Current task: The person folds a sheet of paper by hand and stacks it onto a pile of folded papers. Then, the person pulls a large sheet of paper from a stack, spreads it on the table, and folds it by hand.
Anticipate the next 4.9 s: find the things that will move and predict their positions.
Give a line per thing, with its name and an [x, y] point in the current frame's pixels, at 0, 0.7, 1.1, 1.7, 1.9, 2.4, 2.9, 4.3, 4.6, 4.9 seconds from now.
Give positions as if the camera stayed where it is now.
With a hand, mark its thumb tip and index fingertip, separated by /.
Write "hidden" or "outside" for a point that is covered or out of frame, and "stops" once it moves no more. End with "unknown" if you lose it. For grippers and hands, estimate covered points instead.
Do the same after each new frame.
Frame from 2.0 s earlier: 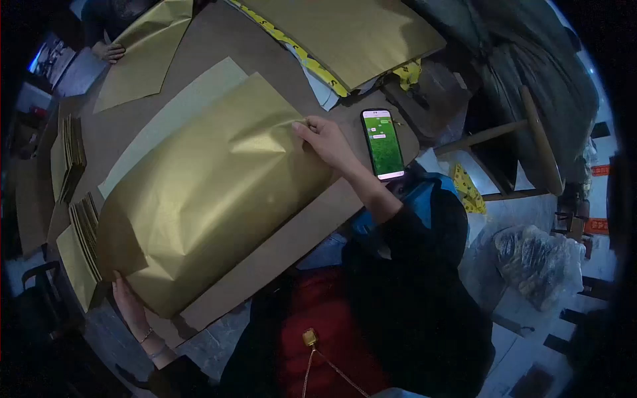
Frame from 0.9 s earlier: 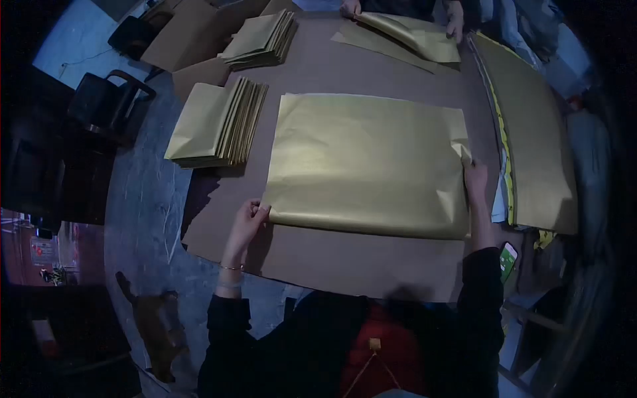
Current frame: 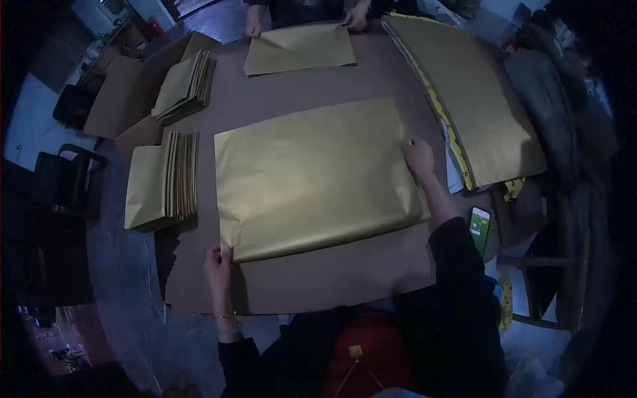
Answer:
gold paper sheet: [318, 181] [313, 179] [308, 179] [305, 180] [310, 182] [322, 179] [325, 184] [324, 185] [296, 190] [298, 187]
left hand: [229, 247]/[223, 248] [234, 251]/[221, 246] [235, 252]/[221, 241] [247, 250]/[230, 239] [247, 251]/[230, 239] [238, 250]/[230, 234] [244, 249]/[228, 236] [250, 259]/[252, 244] [286, 267]/[285, 249] [294, 271]/[289, 254]
right hand: [402, 142]/[410, 144] [402, 144]/[410, 139] [403, 143]/[406, 132] [390, 139]/[394, 129] [298, 181]/[294, 164] [236, 252]/[235, 227] [310, 236]/[317, 209] [413, 210]/[427, 190] [345, 240]/[349, 209] [310, 275]/[303, 249]

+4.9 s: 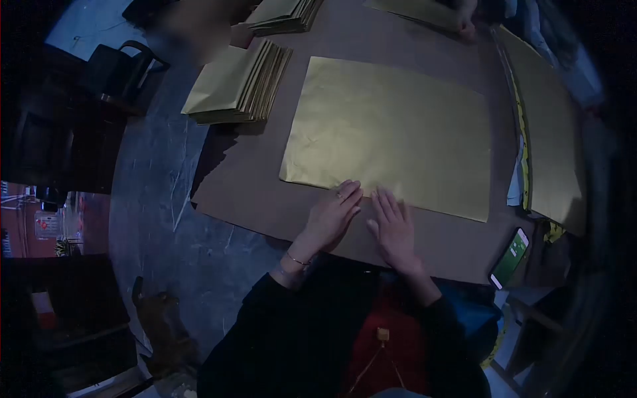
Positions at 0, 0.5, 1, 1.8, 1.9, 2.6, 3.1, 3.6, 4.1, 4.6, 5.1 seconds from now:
gold paper sheet: [393, 132] [400, 136] [416, 140] [411, 139] [412, 139] [406, 138] [405, 135] [431, 148] [426, 153] [402, 136] [354, 124]
left hand: [357, 211]/[359, 192] [297, 198]/[291, 183] [299, 197]/[294, 182] [299, 196]/[291, 183] [299, 196]/[291, 182] [317, 184]/[313, 176] [391, 227]/[393, 203] [392, 226]/[392, 202] [398, 233]/[400, 208] [407, 235]/[402, 206] [336, 208]/[323, 188]
right hand: [369, 221]/[373, 194] [469, 230]/[482, 215] [471, 232]/[489, 220] unknown

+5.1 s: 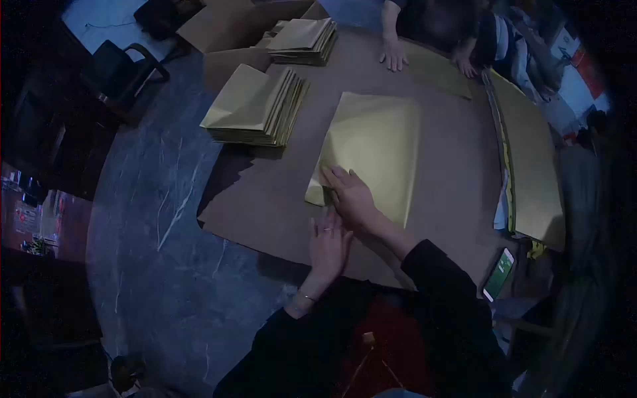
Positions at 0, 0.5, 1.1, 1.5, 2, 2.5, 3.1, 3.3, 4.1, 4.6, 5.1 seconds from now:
left hand: [349, 233]/[338, 214] [327, 225]/[314, 205] [328, 225]/[314, 204] [329, 225]/[313, 204] [329, 226]/[313, 205] [329, 225]/[314, 203] [328, 222]/[313, 199] [326, 222]/[315, 200] [328, 222]/[309, 197] [326, 223]/[311, 200] [324, 203]/[313, 201]
right hand: [331, 192]/[325, 169] [323, 203]/[318, 181] [324, 201]/[318, 181] [320, 207]/[319, 181] unknown

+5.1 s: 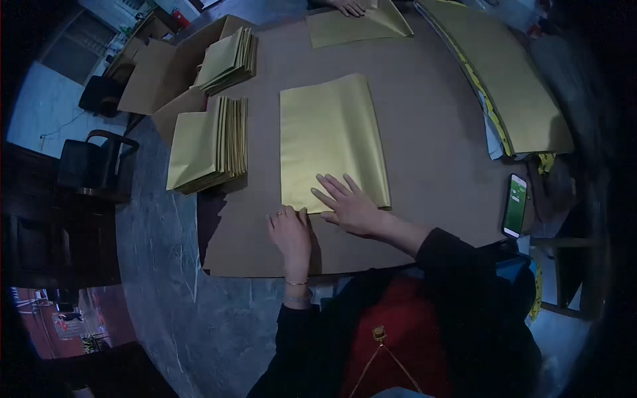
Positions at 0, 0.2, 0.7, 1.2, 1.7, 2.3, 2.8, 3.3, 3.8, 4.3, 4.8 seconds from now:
gold paper sheet: [331, 144] [332, 143] [332, 143] [325, 144] [324, 146] [328, 147] [328, 145] [333, 144] [333, 145] [361, 164] [372, 186]
left hand: [300, 211]/[291, 212] [304, 210]/[288, 197] [319, 206]/[287, 195] [346, 202]/[293, 191] stops
right hand: [323, 216]/[315, 189] [336, 213]/[331, 184] [354, 211]/[351, 181] [373, 214]/[362, 187] [379, 141]/[367, 123] [374, 103]/[366, 90] [399, 213]/[385, 194] [406, 223]/[392, 203] [387, 169]/[388, 168] [410, 198]/[416, 166] [432, 213]/[414, 192]

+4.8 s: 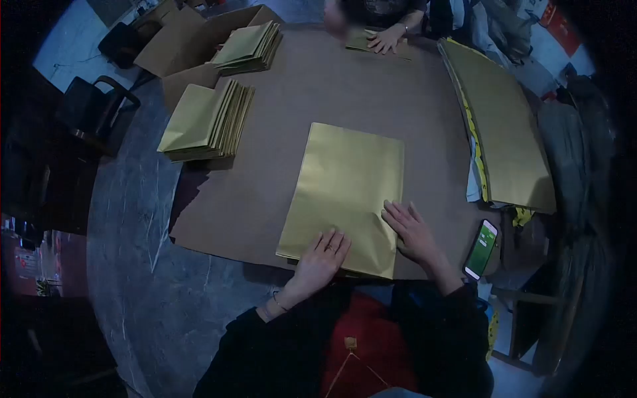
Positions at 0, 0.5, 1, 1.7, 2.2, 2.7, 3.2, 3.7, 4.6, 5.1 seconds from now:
gold paper sheet: [346, 197] [348, 201] [350, 185] [353, 164] [352, 163] [353, 164] [353, 165] [352, 165] [354, 166] [353, 176]
left hand: [337, 257]/[345, 239] [334, 213]/[342, 196] [303, 202]/[309, 184] [302, 183]/[295, 187] [303, 183]/[295, 187] [304, 184]/[294, 188] [304, 182]/[295, 187] [304, 183]/[295, 187] [305, 181]/[305, 170] [303, 177]/[302, 165]
right hand: [397, 236]/[384, 212] [396, 235]/[384, 210] [393, 214]/[390, 208] [395, 181]/[408, 172] [402, 187]/[400, 170] [400, 187]/[399, 170] [401, 187]/[401, 169] [399, 190]/[401, 171] [399, 184]/[401, 170] [399, 182]/[400, 168]

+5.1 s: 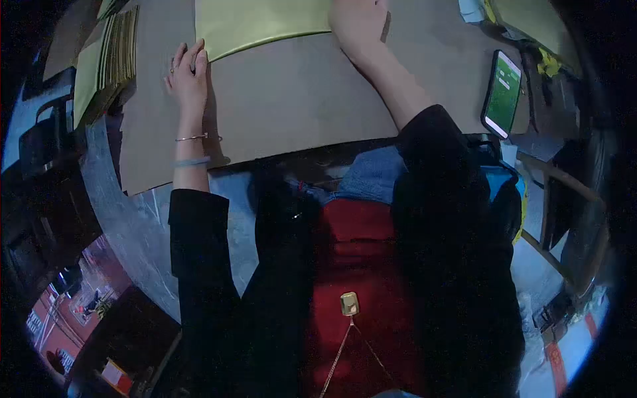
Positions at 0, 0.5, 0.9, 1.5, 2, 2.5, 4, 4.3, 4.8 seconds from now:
gold paper sheet: [265, 18] [263, 19] [253, 13] [250, 6] [253, 6] [255, 9] [267, 5] [270, 5] [262, 3]
left hand: [203, 51]/[200, 40] [206, 51]/[203, 40] [198, 54]/[194, 44] [204, 56]/[194, 48] [208, 55]/[195, 47] outside [246, 4]/outside [258, 15]/outside [259, 14]/outside
right hand: [338, 1]/outside [345, 1]/outside [341, 2]/outside [341, 4]/outside outside outside outside outside outside

